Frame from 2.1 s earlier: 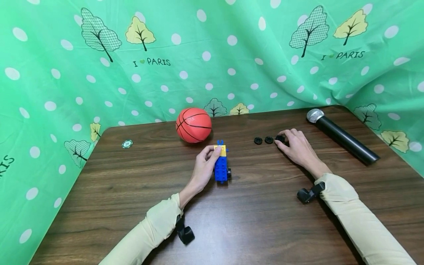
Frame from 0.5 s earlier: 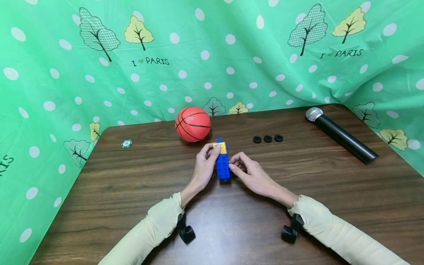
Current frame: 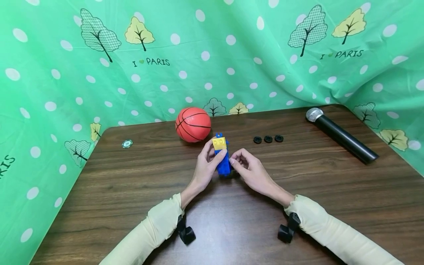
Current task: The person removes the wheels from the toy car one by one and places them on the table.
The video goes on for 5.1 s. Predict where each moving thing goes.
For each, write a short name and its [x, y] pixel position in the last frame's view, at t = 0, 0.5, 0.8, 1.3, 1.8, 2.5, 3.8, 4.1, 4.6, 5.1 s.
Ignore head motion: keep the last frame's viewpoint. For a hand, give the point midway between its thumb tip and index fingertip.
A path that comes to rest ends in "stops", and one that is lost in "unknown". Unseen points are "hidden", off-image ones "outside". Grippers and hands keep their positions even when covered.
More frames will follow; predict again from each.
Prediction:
small black toy wheel: [231, 166] [232, 162] hidden hidden hidden hidden [231, 159] [236, 155] [238, 157] [247, 155]
right hand: [238, 161] [239, 156] [235, 159] [235, 157] [236, 162] [235, 161] [235, 161] [238, 156] [243, 157] [253, 155]

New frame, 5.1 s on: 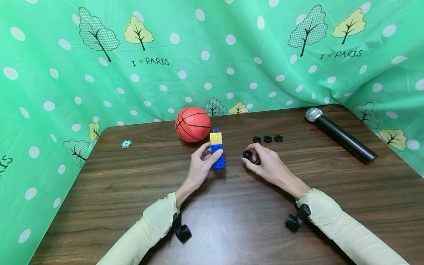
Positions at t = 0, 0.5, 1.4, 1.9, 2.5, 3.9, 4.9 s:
small black toy wheel: [247, 155] [262, 150] [282, 141] [288, 138] stops
right hand: [253, 156] [268, 150] [289, 141] [294, 138] [296, 137] [296, 136] [260, 153]

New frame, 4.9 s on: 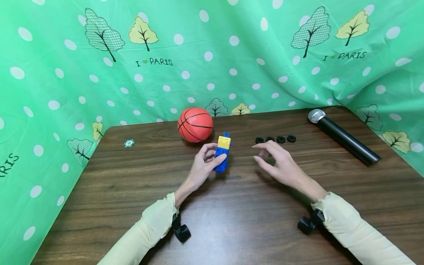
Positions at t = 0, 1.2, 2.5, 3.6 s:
blue and yellow toy block car: [223, 154] [224, 167] [221, 155] [220, 153]
left hand: [228, 151] [230, 163] [215, 155] [215, 153]
right hand: [263, 153] [245, 167] [240, 154] [237, 152]

